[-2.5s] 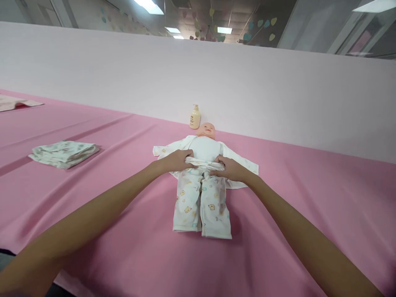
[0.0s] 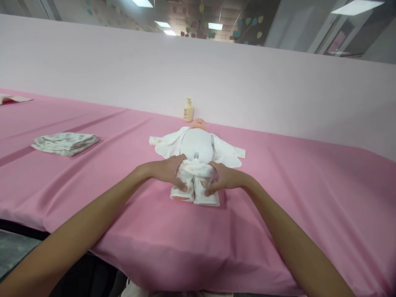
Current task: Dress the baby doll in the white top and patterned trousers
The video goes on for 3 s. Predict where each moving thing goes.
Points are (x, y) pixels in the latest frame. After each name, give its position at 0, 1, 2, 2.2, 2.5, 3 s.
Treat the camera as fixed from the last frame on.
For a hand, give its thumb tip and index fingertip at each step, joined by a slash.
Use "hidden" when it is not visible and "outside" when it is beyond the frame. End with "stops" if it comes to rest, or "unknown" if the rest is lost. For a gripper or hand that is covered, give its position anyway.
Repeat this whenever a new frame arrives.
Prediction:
patterned baby trousers: (196, 181) (195, 189) (194, 197) (194, 205) (194, 216) (199, 191)
left hand: (185, 189)/(186, 168) (186, 206)/(193, 179) (182, 197)/(184, 191) (174, 198)/(182, 195) (179, 215)/(179, 210) (166, 190)/(184, 173)
right hand: (205, 193)/(204, 169) (205, 210)/(206, 178) (217, 202)/(210, 194) (223, 207)/(211, 202) (216, 220)/(215, 218) (220, 209)/(221, 184)

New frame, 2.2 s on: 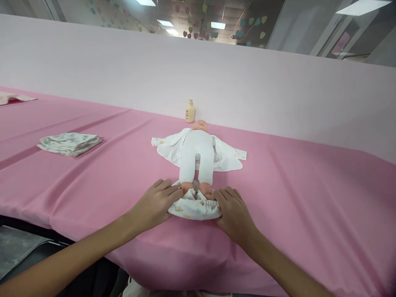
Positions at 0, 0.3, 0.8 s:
patterned baby trousers: (196, 207) (195, 219) (201, 196)
left hand: (176, 200)/(183, 198) (181, 217)/(180, 212) (169, 194)/(187, 178)
right hand: (223, 209)/(212, 205) (217, 223)/(215, 221) (222, 214)/(222, 189)

